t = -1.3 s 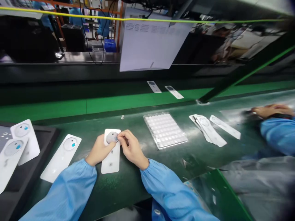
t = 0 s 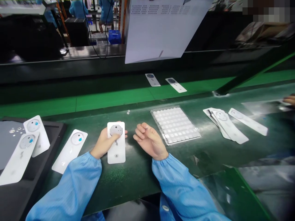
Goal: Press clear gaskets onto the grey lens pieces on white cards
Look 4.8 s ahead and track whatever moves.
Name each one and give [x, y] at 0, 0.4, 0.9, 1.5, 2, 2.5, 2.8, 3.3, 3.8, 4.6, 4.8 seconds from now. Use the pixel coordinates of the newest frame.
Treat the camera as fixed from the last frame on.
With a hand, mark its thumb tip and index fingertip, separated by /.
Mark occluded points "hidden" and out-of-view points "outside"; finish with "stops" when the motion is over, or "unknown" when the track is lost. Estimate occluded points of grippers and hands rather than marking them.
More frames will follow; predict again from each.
white card with grey lens piece: [116, 142] [116, 141] [115, 141] [115, 142] [116, 141] [115, 141] [115, 141] [114, 141] [114, 140] [120, 156] [125, 159]
left hand: [124, 133]/[123, 127] [121, 128]/[121, 124] [123, 131]/[118, 121] [119, 127]/[116, 120] [123, 131]/[116, 120] [123, 130]/[116, 119] [122, 131]/[115, 119] [119, 131]/[115, 119] [118, 132]/[113, 119] [126, 148]/[130, 144] [134, 158]/[136, 152]
right hand: [144, 127]/[146, 130] [235, 195]/[238, 209] unknown

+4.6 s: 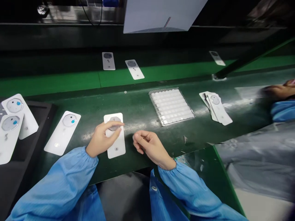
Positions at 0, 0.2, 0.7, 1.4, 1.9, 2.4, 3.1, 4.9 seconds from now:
white card with grey lens piece: [115, 136] [119, 139] [118, 140] [118, 141] [117, 140] [117, 140] [116, 140] [111, 52]
white card with blue-dotted lens piece: [108, 61] [108, 61] [108, 61] [108, 61] [108, 61] [108, 61] [108, 61] [81, 57]
small clear gasket: hidden [130, 133] [129, 134] [128, 133] [127, 133] [125, 131] [122, 129] hidden
left hand: [122, 129]/[125, 125] [129, 138]/[131, 133] [129, 135]/[130, 135] [128, 135]/[129, 133] [128, 136]/[129, 131] [126, 135]/[116, 109] [125, 134]/[105, 107] [97, 83]/[94, 76]
right hand: [134, 133]/[135, 142] [130, 132]/[131, 140] [129, 134]/[129, 138] [131, 136]/[125, 135] [127, 133]/[128, 137] [124, 131]/[127, 134] [121, 129]/[124, 132] [123, 101]/[118, 99]

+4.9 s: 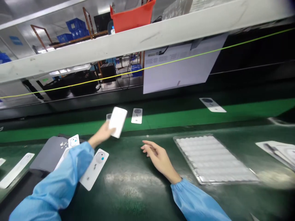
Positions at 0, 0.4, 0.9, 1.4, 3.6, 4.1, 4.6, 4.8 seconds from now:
white card with blue-dotted lens piece: [118, 122] [137, 153] [137, 149] [139, 145] hidden hidden outside outside
white card with grey lens piece: [109, 118] [107, 122] [106, 120] hidden hidden hidden outside outside
left hand: [125, 131]/[124, 126] [113, 125]/[108, 122] [109, 119]/[103, 115] unknown
right hand: [145, 146]/[142, 144] [139, 151]/[137, 154] [141, 147]/[138, 151] [144, 141]/[139, 142] unknown

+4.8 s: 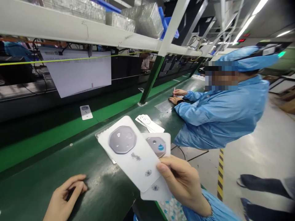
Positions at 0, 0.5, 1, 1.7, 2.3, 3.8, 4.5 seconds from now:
white card with blue-dotted lens piece: [157, 166] [84, 185] stops
white card with grey lens piece: [131, 153] [31, 210] outside outside outside [21, 220] outside
small clear gasket: [71, 144] [71, 144] [71, 144] [48, 190] [47, 194] hidden [54, 206]
left hand: [81, 184]/[84, 176] [39, 184]/[39, 178] [40, 191]/[34, 180] [43, 201]/[33, 181] [45, 200]/[49, 190] [47, 196]/[49, 184] [54, 211]/[55, 204]
right hand: [153, 164]/[150, 172] [83, 188]/[78, 179] [75, 149]/[75, 148] [40, 193]/[53, 182] [38, 197]/[50, 197] outside [50, 208]/[55, 213]

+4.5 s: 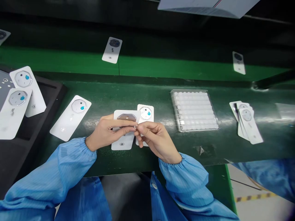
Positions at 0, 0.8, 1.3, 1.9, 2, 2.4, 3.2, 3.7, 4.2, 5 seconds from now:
white card with grey lens piece: [124, 130] [124, 130] [123, 130] [118, 127] [111, 127] [121, 47] [76, 35] stops
white card with grey lens piece: [112, 50] [112, 50] [112, 50] [112, 50] [112, 50] [112, 50] [119, 126] [116, 132] [119, 133] [121, 134]
small clear gasket: [136, 126] [132, 120] [130, 120] hidden hidden hidden hidden hidden hidden hidden
small blue protective film: hidden hidden hidden hidden hidden hidden [124, 105] [122, 116] [124, 119] [124, 119]
left hand: [133, 129]/[138, 126] [132, 128]/[130, 104] [132, 127]/[119, 95] [126, 115]/[124, 108] [125, 114]/[122, 115] [93, 49]/[85, 42] [128, 114]/[122, 104] [122, 115]/[119, 118] [124, 122]/[125, 121] [128, 122]/[127, 119]
right hand: [138, 127]/[135, 131] [134, 121]/[132, 125] [132, 121]/[134, 124] [127, 127]/[121, 127] [121, 134]/[117, 132] [123, 63]/[127, 74] [121, 122]/[122, 126] [130, 120]/[123, 116] [128, 118]/[123, 118] [130, 117]/[125, 117]

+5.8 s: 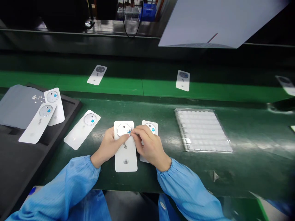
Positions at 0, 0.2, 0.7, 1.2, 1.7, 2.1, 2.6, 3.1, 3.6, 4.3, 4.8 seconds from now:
white card with grey lens piece: [125, 146] [124, 145] [126, 143] [126, 144] [126, 146] [126, 145] [131, 151] [130, 150] [132, 153] [131, 151] [129, 155]
small clear gasket: hidden hidden hidden hidden hidden [200, 130] [140, 145] [140, 145] [142, 147] [138, 140] [134, 142]
small blue protective film: [130, 132] [132, 131] outside hidden hidden hidden hidden hidden hidden hidden hidden
left hand: [131, 135]/[127, 135] [130, 133]/[127, 133] [135, 133]/[131, 126] [138, 135]/[132, 127] [136, 135]/[131, 127] [134, 135]/[125, 119] [143, 148]/[144, 143] [141, 148]/[145, 142] [141, 150]/[146, 140] [140, 148]/[122, 116] [136, 144]/[127, 122]
right hand: [134, 134]/[130, 134] [135, 132]/[133, 134] outside [219, 155]/[210, 148] [187, 133]/[183, 134] [197, 132]/[192, 133] [144, 143]/[142, 151] [143, 146]/[140, 151] [143, 147]/[143, 151] [140, 142]/[139, 147] [135, 142]/[137, 141]

